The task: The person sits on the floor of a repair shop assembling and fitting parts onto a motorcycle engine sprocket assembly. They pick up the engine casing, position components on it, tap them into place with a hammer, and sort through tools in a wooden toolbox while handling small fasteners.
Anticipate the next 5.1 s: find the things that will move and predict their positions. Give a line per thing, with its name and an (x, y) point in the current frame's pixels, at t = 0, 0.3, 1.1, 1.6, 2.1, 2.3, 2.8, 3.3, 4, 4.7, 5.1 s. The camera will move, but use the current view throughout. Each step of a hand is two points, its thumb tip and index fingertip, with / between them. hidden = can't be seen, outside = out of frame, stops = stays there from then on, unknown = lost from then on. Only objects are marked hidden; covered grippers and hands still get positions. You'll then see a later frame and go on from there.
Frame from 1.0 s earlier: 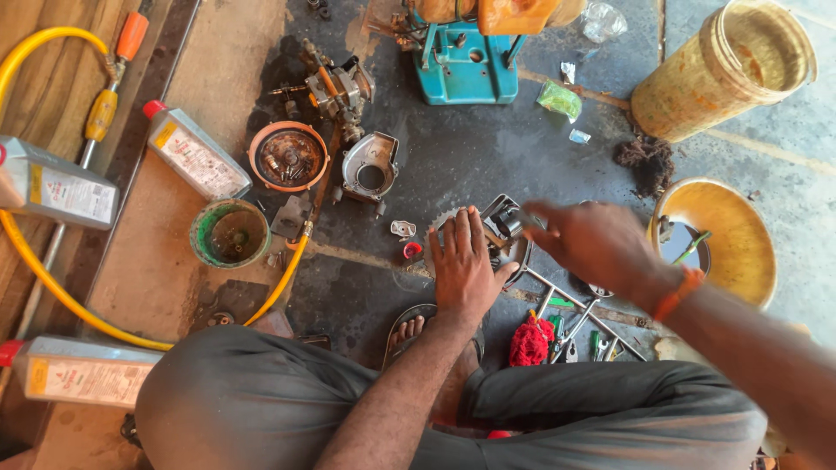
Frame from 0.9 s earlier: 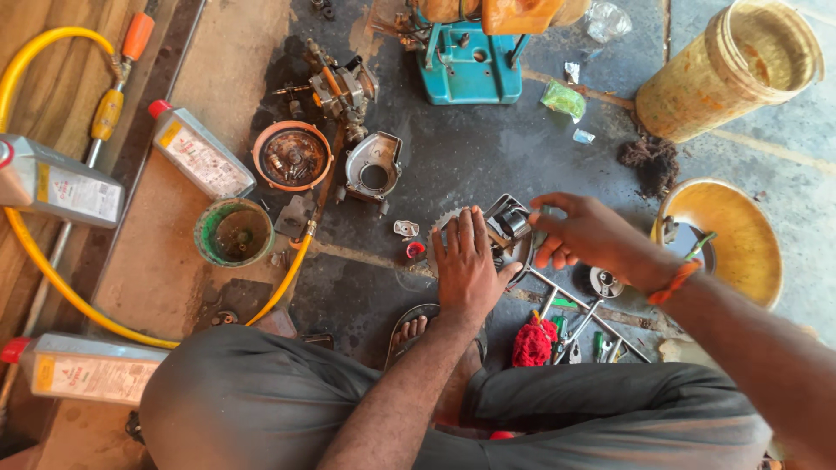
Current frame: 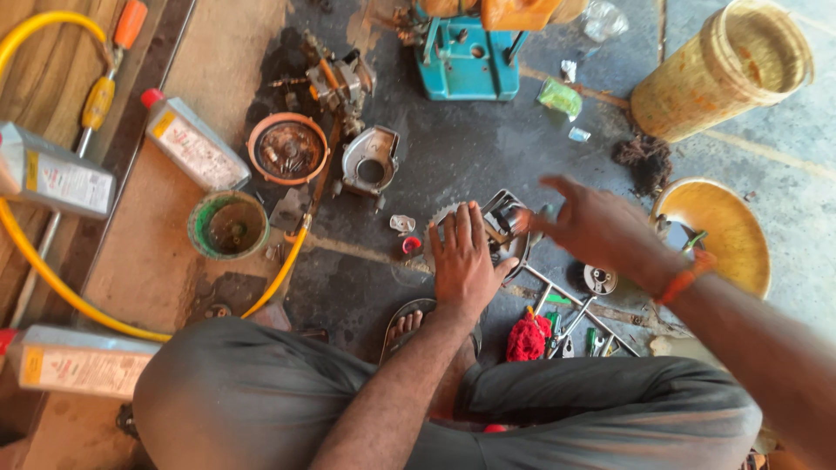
teal T-handle driver: (538, 222) (533, 230) (527, 234) (526, 226) (539, 235) (528, 238) (539, 230) (531, 233) (529, 219) (524, 218) (532, 208)
right hand: (526, 223)/(534, 186) (528, 216)/(533, 197) (523, 220)/(533, 191) (529, 239)/(520, 185) (523, 237)/(517, 188) (522, 216)/(521, 210) (522, 239)/(519, 188) (527, 244)/(517, 193) (518, 229)/(544, 227) (503, 212)/(497, 212) (512, 188)/(523, 186)

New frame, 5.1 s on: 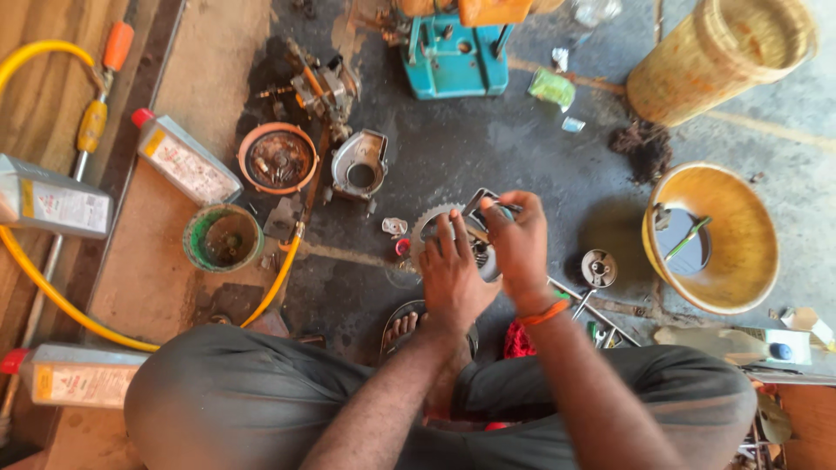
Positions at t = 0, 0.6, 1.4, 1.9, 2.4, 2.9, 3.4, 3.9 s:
metal engine casing: (479, 238) (467, 227) (533, 254) (527, 262) (517, 263) (516, 254) (502, 237) (475, 242)
left hand: (501, 275)/(451, 211) (479, 253)/(452, 209) (454, 254)/(553, 236) (440, 272)/(548, 246) (432, 272)/(538, 242) (435, 255)/(538, 234) (495, 259)/(483, 219) (485, 277)/(468, 225)
right hand: (484, 191)/(496, 188) (652, 206)/(629, 201) (587, 274)/(569, 278) (572, 275)/(557, 281) (564, 278)/(553, 282) (563, 277)/(551, 282) (583, 272)/(565, 270) (657, 292)/(655, 284)

